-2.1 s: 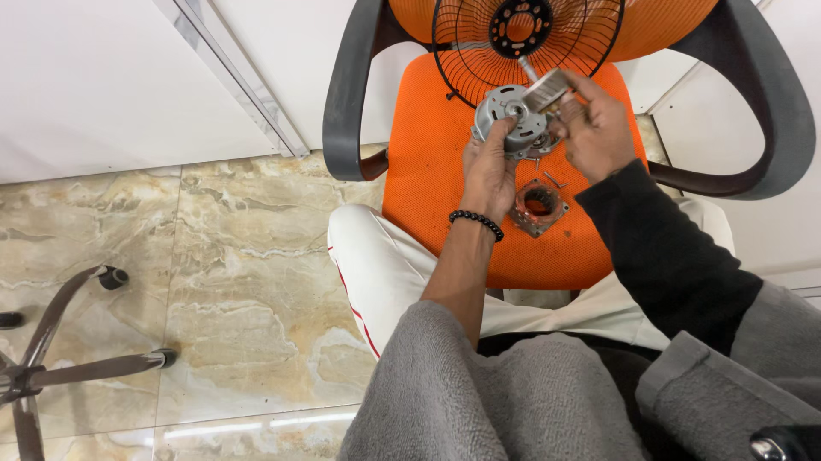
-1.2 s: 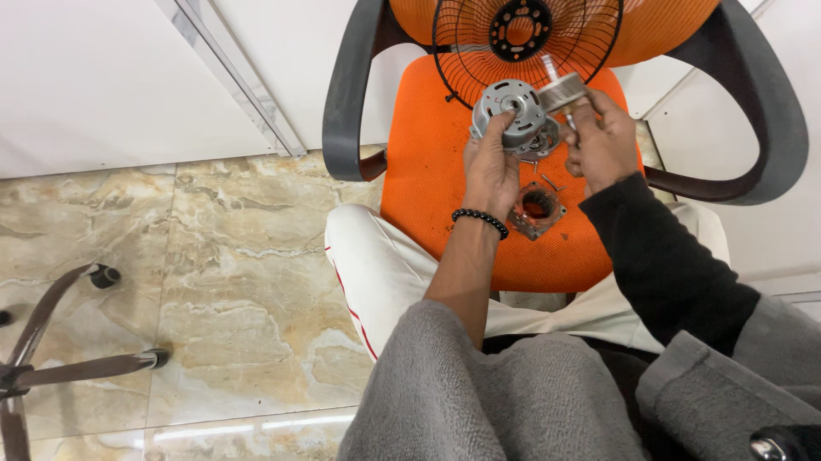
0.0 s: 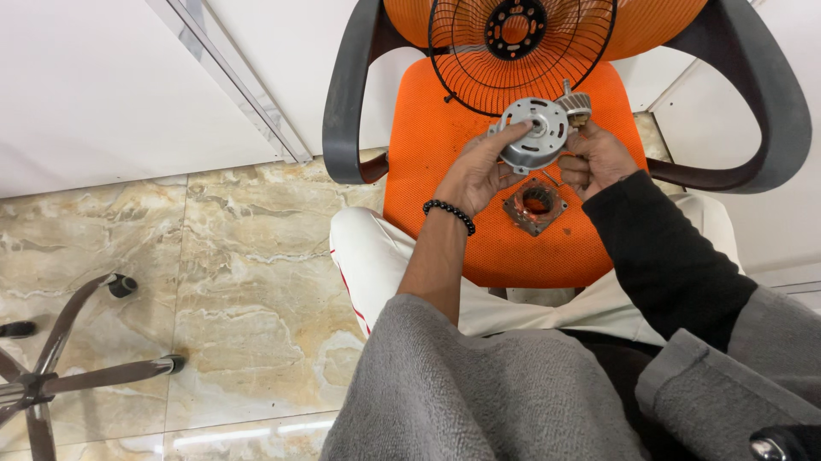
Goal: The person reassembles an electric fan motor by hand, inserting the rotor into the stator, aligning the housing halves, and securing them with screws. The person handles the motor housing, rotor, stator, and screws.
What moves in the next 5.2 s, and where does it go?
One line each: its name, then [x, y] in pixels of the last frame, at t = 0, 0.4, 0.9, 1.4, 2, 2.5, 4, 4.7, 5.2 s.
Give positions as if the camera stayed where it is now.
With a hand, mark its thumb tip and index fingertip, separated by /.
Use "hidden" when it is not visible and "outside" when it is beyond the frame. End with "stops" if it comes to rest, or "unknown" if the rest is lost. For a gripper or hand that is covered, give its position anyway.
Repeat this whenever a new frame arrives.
silver slotted motor housing cover: [532, 132] [537, 147] [533, 150] [536, 147] [527, 160] [497, 147] [503, 140] stops
ribbed metal rotor with shaft: [573, 108] [569, 110] [558, 105] [549, 107] [536, 117] [553, 119] [551, 106] [558, 103] [607, 141]
left hand: [527, 125]/[528, 134] [531, 151]/[537, 147] [528, 158]/[533, 151] [527, 126]/[533, 144] [518, 151]/[523, 148] [497, 140]/[497, 141] [507, 134]/[506, 132] [507, 135]/[507, 134] [466, 126]/[496, 125]
right hand: [567, 138]/[563, 122] [566, 120]/[555, 120] [557, 127]/[553, 111] [548, 132]/[541, 109] [544, 125]/[535, 120] [569, 131]/[570, 107] [568, 118]/[566, 92] [576, 112]/[568, 91] [615, 150]/[619, 140]

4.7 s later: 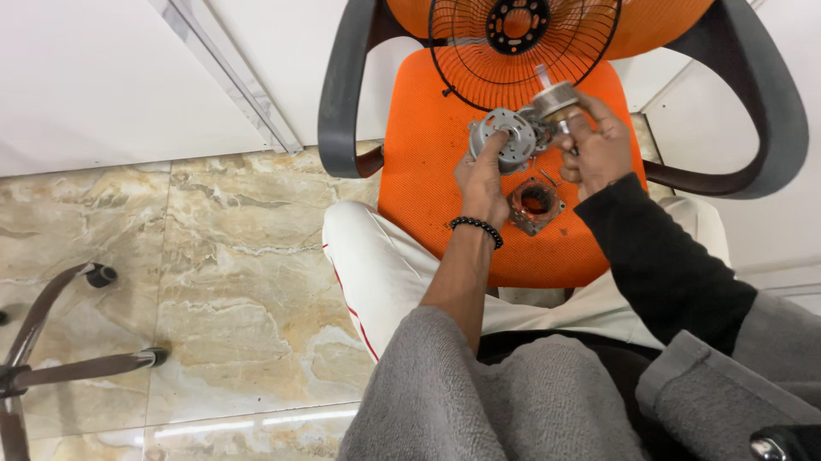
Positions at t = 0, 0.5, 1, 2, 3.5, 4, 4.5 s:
silver slotted motor housing cover: [503, 140] [501, 134] [499, 139] [516, 152] [519, 148] [526, 145] [527, 143]
ribbed metal rotor with shaft: [555, 102] [602, 141] [585, 157] hidden hidden hidden hidden
left hand: [505, 134]/[504, 133] [463, 124]/[493, 124] [471, 130]/[489, 132] [518, 146]/[504, 146] [501, 130]/[505, 138] [507, 124]/[510, 130] [509, 122]/[509, 131]
right hand: [573, 111]/[566, 91] [610, 151]/[613, 141] [594, 183]/[599, 146] [536, 148]/[531, 144] [524, 145]/[524, 125] [531, 145]/[522, 139] [534, 142]/[524, 132]

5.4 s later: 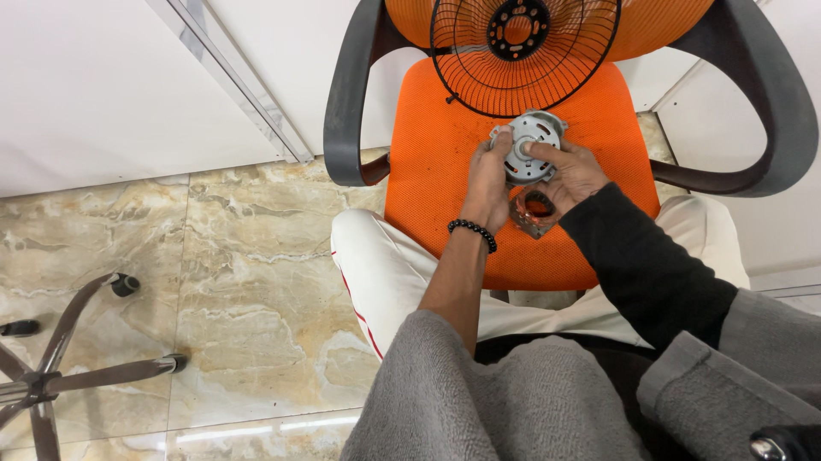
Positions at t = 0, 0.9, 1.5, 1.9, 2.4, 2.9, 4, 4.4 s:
silver slotted motor housing cover: [527, 150] [528, 149] [520, 157] [495, 163] [502, 163] [523, 160] [533, 155] [517, 139]
ribbed metal rotor with shaft: hidden hidden hidden [569, 165] [615, 140] [622, 123] [626, 94] [650, 112]
left hand: [502, 130]/[512, 139] [533, 152]/[507, 137] [522, 162]/[502, 152] [478, 147]/[472, 151] [506, 148]/[493, 149] [498, 124]/[511, 144] [509, 125]/[531, 144] [471, 120]/[515, 124]
right hand: [530, 147]/[528, 138] [544, 145]/[531, 127] [533, 152]/[521, 136] [567, 179]/[588, 164] [604, 156]/[604, 152] [609, 91]/[595, 132] [571, 78]/[581, 104] [615, 72]/[621, 120]

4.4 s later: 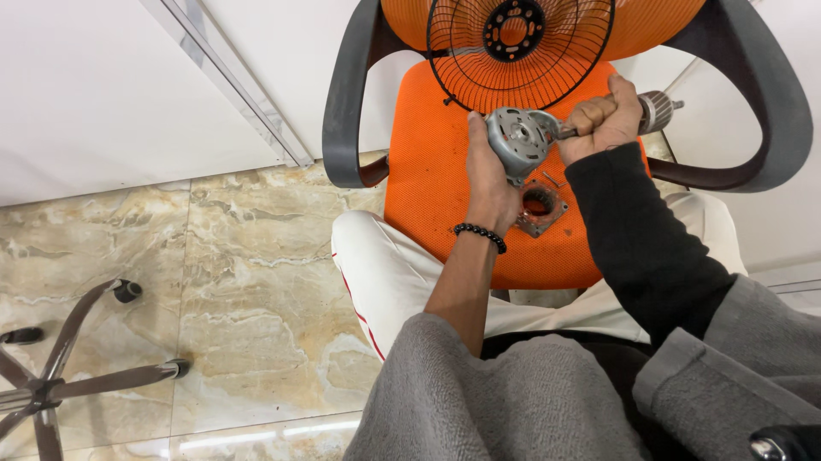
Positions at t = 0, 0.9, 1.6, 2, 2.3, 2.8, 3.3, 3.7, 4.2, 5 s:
silver slotted motor housing cover: [518, 140] [528, 146] [521, 142] [521, 138] [524, 123] [517, 119] [523, 134] [530, 132] [532, 134] [512, 137]
ribbed metal rotor with shaft: [652, 111] [629, 112] [615, 102] [613, 77] [633, 70] [670, 46] [680, 79] [649, 75] [616, 39] [689, 21]
left hand: [471, 121]/[516, 125] [494, 119]/[522, 126] [494, 115]/[487, 113] [490, 107]/[497, 100] [494, 88]/[512, 86] [465, 93]/[504, 81] [479, 109]/[516, 110] [491, 110]/[524, 115] [496, 107]/[530, 111] [466, 116]/[502, 111]
right hand: [616, 71]/[622, 119] [590, 73]/[600, 118] [594, 75]/[587, 114] [585, 56]/[581, 95] [603, 40]/[595, 80] [625, 48]/[629, 68] [666, 47]/[639, 93] [628, 45]/[607, 96] [575, 30]/[578, 75] outside/[637, 48]

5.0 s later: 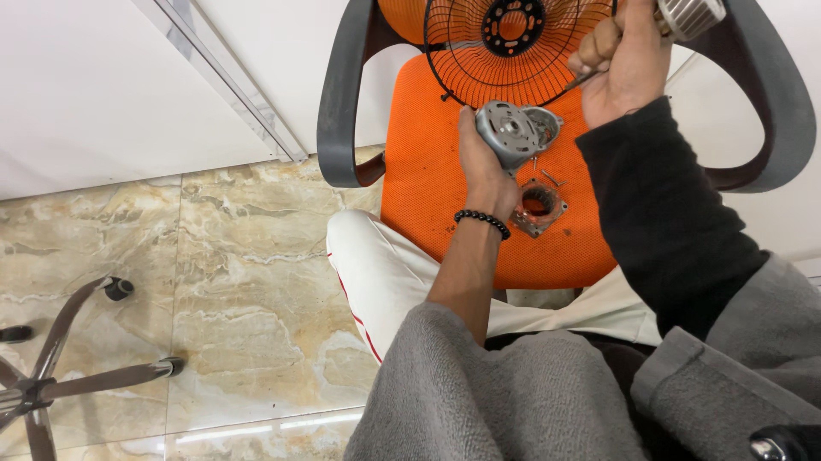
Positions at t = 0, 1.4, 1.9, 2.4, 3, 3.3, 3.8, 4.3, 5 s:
silver slotted motor housing cover: [508, 133] [544, 138] [543, 140] [540, 146] [538, 152] [516, 149] [502, 152] [510, 179] [496, 166]
ribbed metal rotor with shaft: [689, 13] hidden hidden hidden hidden hidden [565, 156] [573, 158] [591, 158]
left hand: [462, 112]/[499, 107] [554, 141]/[534, 130] [551, 140]/[536, 131] [550, 143]/[531, 135] [524, 125]/[497, 135] [538, 136]/[484, 135] [463, 131]/[513, 134] [467, 151]/[518, 160] [495, 167]/[492, 161]
right hand: outside/[635, 41] [577, 120]/[554, 126] [577, 118]/[552, 124] [573, 127]/[550, 131] [568, 133]/[552, 131] [544, 146]/[526, 132] [589, 163]/[594, 155] [576, 180]/[593, 172] [597, 175]/[592, 170]

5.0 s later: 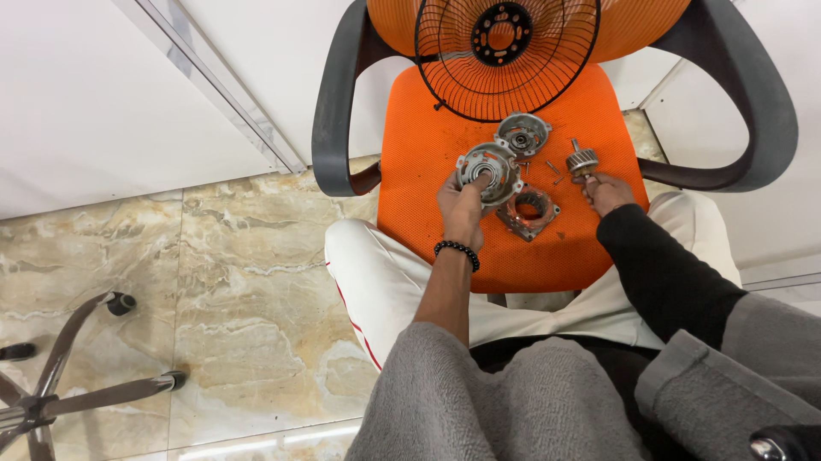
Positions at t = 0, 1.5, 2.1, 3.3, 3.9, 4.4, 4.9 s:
silver slotted motor housing cover: [488, 174] [484, 149] [478, 148] [494, 141] [496, 143] [490, 147] [490, 144]
ribbed metal rotor with shaft: [582, 163] [573, 130] [520, 165] [516, 155] [518, 161] stops
left hand: [487, 175]/[484, 170] [475, 140]/[474, 149] [460, 133]/[467, 133] [502, 132]/[493, 129] [509, 137]/[497, 132] [502, 136]/[496, 135] [502, 150]/[493, 135]
right hand: [589, 180]/[585, 175] [570, 159]/[560, 154] [541, 177]/[534, 177] [538, 167]/[539, 170] [538, 171]/[533, 183] [531, 171]/[530, 183] [540, 170]/[534, 187]

